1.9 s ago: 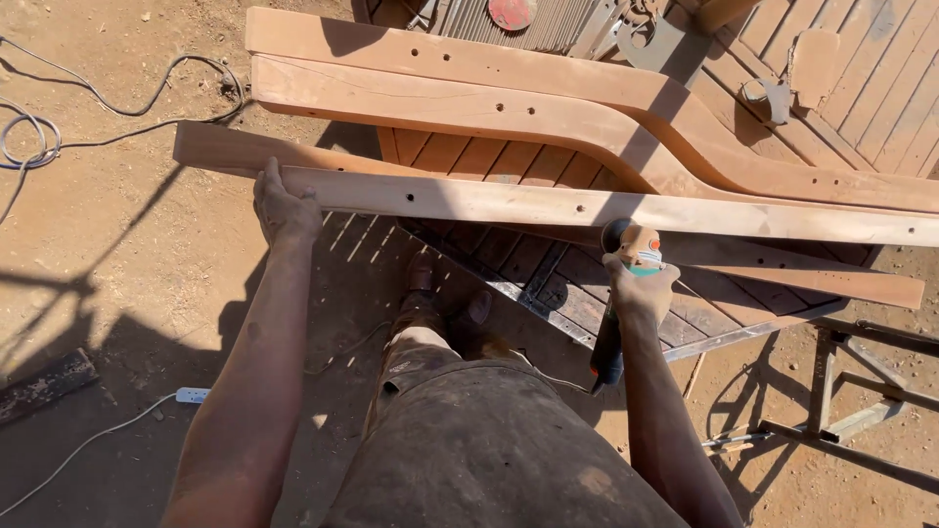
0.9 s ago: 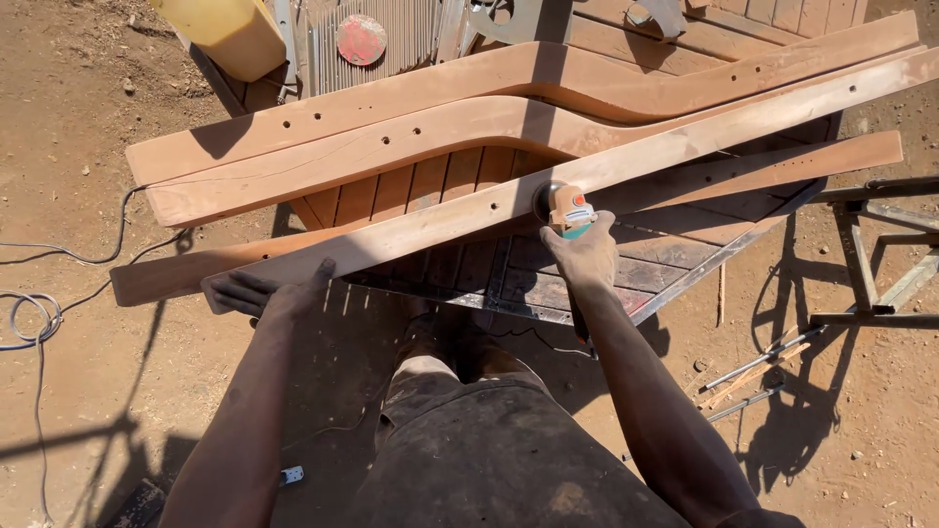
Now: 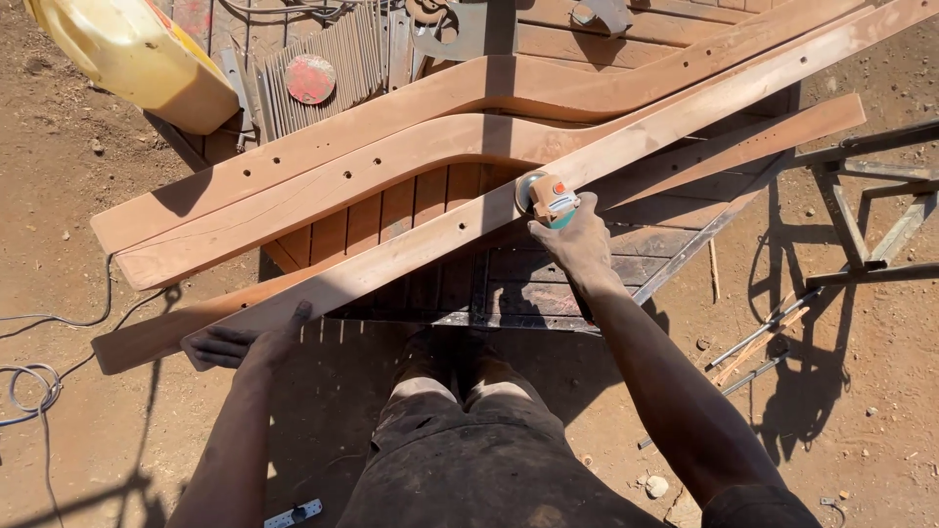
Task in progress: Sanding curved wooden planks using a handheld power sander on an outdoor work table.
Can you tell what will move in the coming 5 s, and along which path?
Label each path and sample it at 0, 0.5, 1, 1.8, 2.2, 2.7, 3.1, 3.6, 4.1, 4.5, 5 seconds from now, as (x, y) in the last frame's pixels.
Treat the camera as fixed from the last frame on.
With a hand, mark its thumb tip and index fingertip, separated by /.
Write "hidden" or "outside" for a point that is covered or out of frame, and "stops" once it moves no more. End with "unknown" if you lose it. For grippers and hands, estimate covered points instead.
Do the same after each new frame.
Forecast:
teal handheld power sander: (563, 232) (639, 208) (618, 220) (637, 211) (579, 216) (456, 266) (583, 238) (388, 284) (525, 249) (396, 268) (455, 268)
long pale wooden plank: (558, 179) (555, 178) (554, 180) (555, 181) (545, 182) (523, 193) (527, 190) (517, 192) (517, 193) (508, 197) (499, 203)
left hand: (303, 306)/(286, 341) (307, 305)/(283, 335) (310, 301)/(275, 336) (311, 301)/(268, 329) (315, 291)/(211, 326) (287, 314)/(207, 325) (284, 316)/(209, 326) (257, 320)/(207, 327) (250, 328)/(191, 340) (246, 327)/(195, 335) (232, 334)/(190, 333)
right hand: (538, 223)/(580, 203) (612, 185)/(661, 177) (590, 206)/(633, 189) (607, 199)/(652, 185) (549, 208)/(594, 184) (433, 276)/(466, 240) (545, 212)/(596, 199) (367, 292)/(401, 260) (486, 223)/(538, 205) (367, 276)/(412, 238) (413, 256)/(463, 230)

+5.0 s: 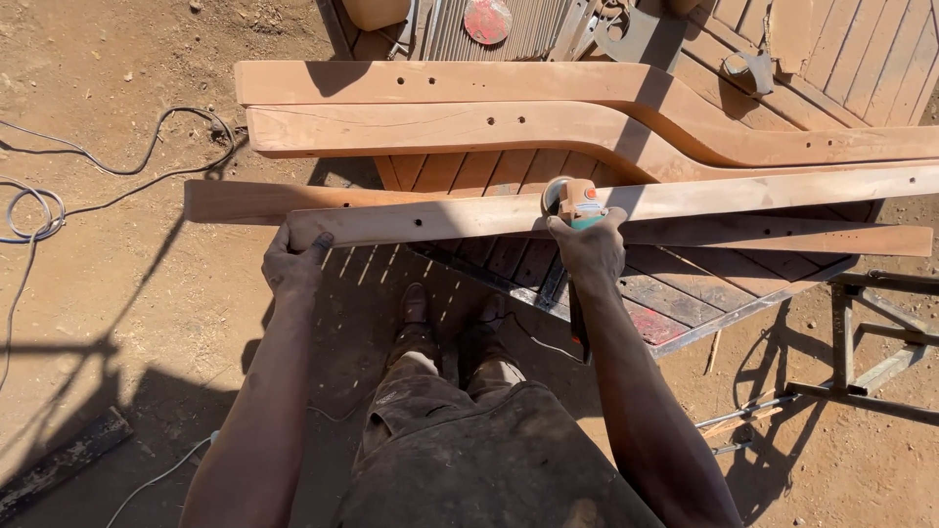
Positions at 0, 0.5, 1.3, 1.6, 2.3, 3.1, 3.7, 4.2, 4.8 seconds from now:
teal handheld power sander: (582, 246) (497, 253) (520, 262) (596, 280) (563, 262) (469, 255) (603, 278) (431, 252) (328, 256)
long pale wooden plank: (631, 204) (628, 206) (629, 203) (626, 203) (626, 206) (624, 204) (625, 205) (590, 209) (561, 219)
left hand: (332, 232)/(291, 215) (331, 232)/(292, 218) (331, 234)/(293, 227) (332, 236)/(294, 228) (329, 238)/(292, 230) (313, 231)/(296, 230) (310, 229)/(303, 229) (262, 232)/(294, 227) (200, 259)/(291, 228)
right hand: (550, 220)/(602, 214) (479, 250)/(524, 231) (500, 261)/(544, 247) (565, 255)/(616, 252) (538, 260)/(585, 248) (453, 261)/(493, 236) (575, 241)/(625, 239) (406, 261)/(452, 231) (301, 270)/(346, 232)

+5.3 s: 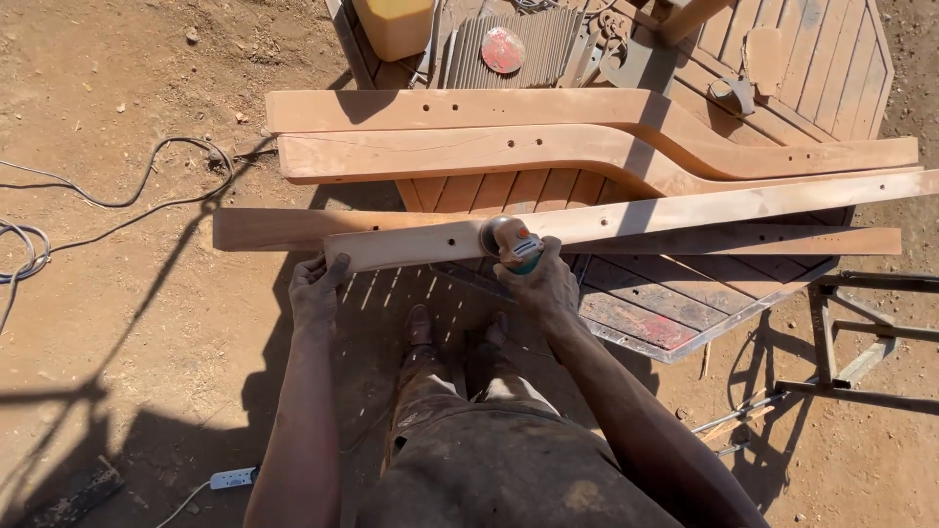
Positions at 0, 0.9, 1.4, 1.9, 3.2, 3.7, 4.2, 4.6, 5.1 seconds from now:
teal handheld power sander: (521, 258) (594, 256) (693, 327) (667, 319) (401, 262) (574, 238) (748, 232) (767, 260) (695, 276)
long pale wooden plank: (638, 216) (654, 221) (646, 221) (635, 212) (570, 225) (619, 209) (642, 207) (650, 212) (632, 221)
left hand: (344, 254)/(326, 261) (388, 274)/(353, 237) (376, 288)/(356, 246) (374, 260)/(334, 250) (331, 257)/(349, 254) (319, 257)/(337, 254) (324, 256)/(337, 254) (325, 242)/(331, 249) (356, 230)/(331, 258)
right hand: (500, 267)/(541, 249) (577, 254)/(610, 248) (688, 283)/(689, 297) (653, 274)/(668, 281) (361, 282)/(396, 229) (527, 236)/(570, 206) (717, 206)/(756, 207) (750, 220)/(774, 227) (669, 242)/(692, 237)

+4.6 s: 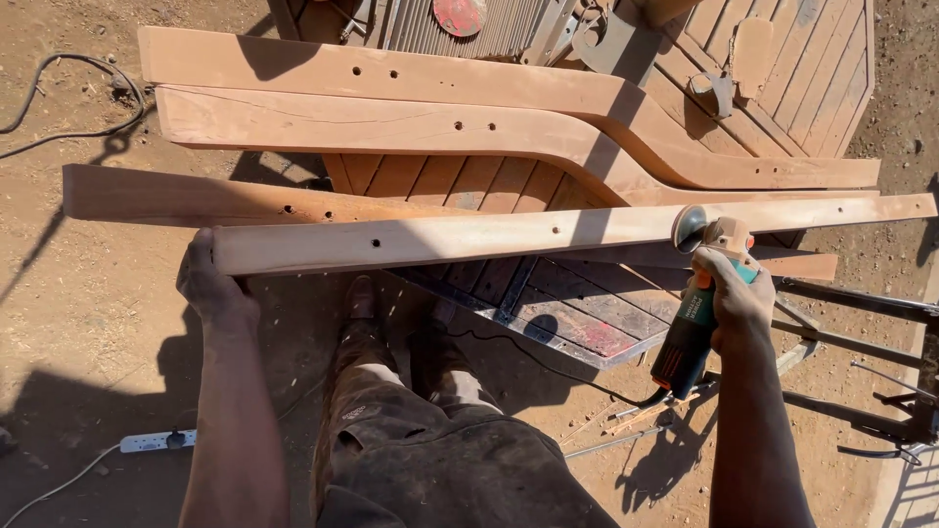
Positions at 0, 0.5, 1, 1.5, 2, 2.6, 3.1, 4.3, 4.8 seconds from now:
teal handheld power sander: (704, 301) (626, 314) (470, 278) (333, 255) (563, 266) (740, 324) (690, 398) (624, 426) (627, 456)
long pale wooden plank: (594, 227) (579, 238) (564, 245) (570, 242) (596, 242) (593, 245) (596, 245) (632, 200) (604, 137)
left hand: (205, 229)/(216, 235) (243, 220)/(214, 248) (208, 247)/(230, 240) (229, 241)/(237, 231) (221, 243)/(230, 240) (226, 251)/(230, 247) (214, 238)/(219, 274) (254, 220)/(228, 217) (356, 152)/(317, 139)
right hand: (694, 256)/(718, 265) (604, 274)/(631, 267) (408, 281)/(464, 235) (284, 279)/(334, 217) (520, 265)/(567, 236) (729, 278)/(743, 293) (695, 362)/(699, 362) (632, 382)/(633, 380) (647, 410)/(640, 412)

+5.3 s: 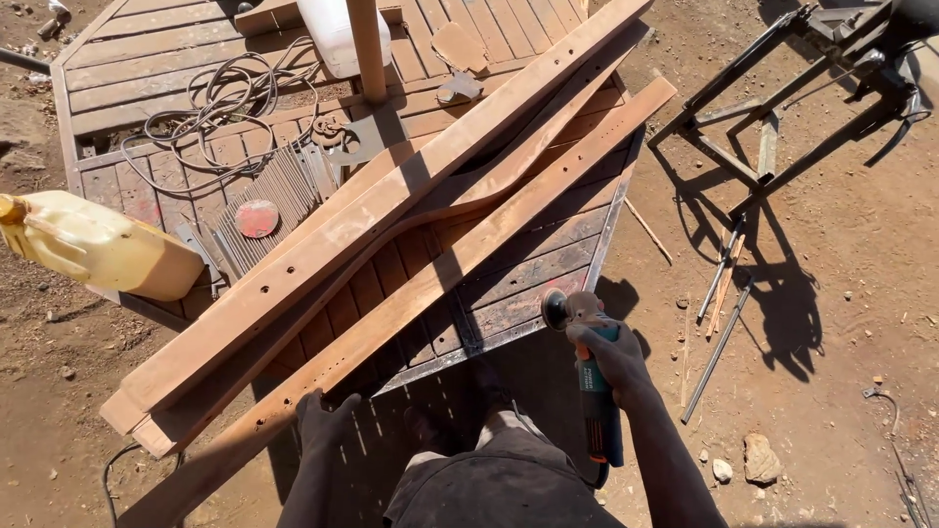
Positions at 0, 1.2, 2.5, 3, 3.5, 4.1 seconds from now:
teal handheld power sander: (594, 367) (502, 309) (410, 308) (482, 248) (448, 280) (420, 307)
left hand: (356, 392)/(317, 389) (311, 422)/(243, 440) (314, 426)/(249, 433) (314, 421)/(253, 432) (312, 421)/(252, 432) (238, 433)/(203, 456)
right hand: (569, 328)/(577, 329) (461, 300)/(490, 285) (399, 321)/(415, 291) (464, 266)/(486, 236) (426, 292)/(448, 264) (398, 325)/(413, 287)

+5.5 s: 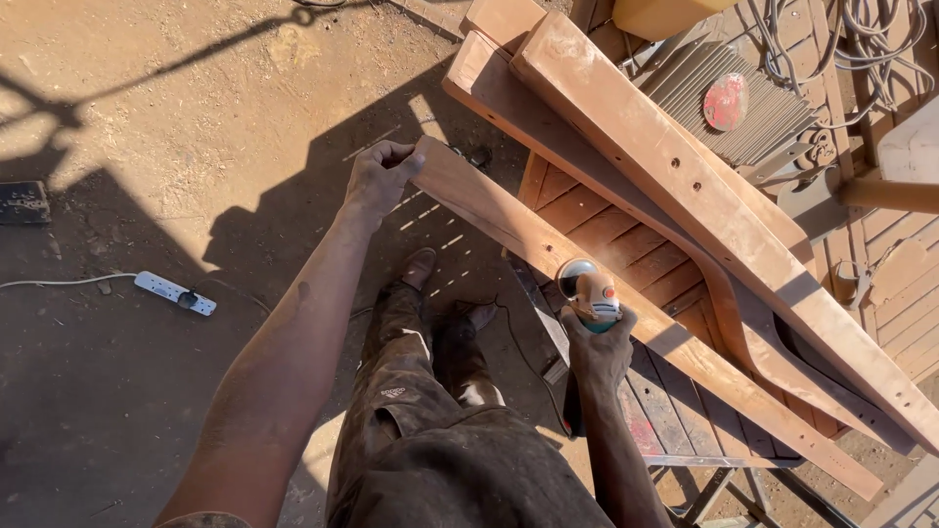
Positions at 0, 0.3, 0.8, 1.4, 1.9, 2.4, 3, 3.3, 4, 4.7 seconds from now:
teal handheld power sander: (591, 330) (592, 328) (602, 326) (519, 266) (516, 254) (484, 212) (556, 297) (497, 222) (587, 323) (456, 243)
orange-brown wooden plank: (646, 320) (643, 326) (639, 322) (624, 315) (596, 302) (591, 301) (597, 313) (595, 306) (591, 315) (582, 314)
left hand: (422, 149)/(416, 149) (426, 152)/(419, 148) (425, 156)/(418, 151) (408, 150)/(415, 151) (408, 157)/(418, 151) (379, 149)/(419, 152) (403, 158)/(416, 149) (381, 150)/(424, 148) (400, 173)/(409, 163) (355, 159)/(412, 161)
right hand: (564, 306)/(615, 303) (569, 298)/(620, 304) (572, 300)/(623, 304) (486, 246)/(540, 229) (480, 235)/(539, 227) (447, 211)/(504, 185) (524, 268)/(581, 271) (456, 209)/(517, 188) (553, 296)/(609, 299) (418, 242)/(479, 210)

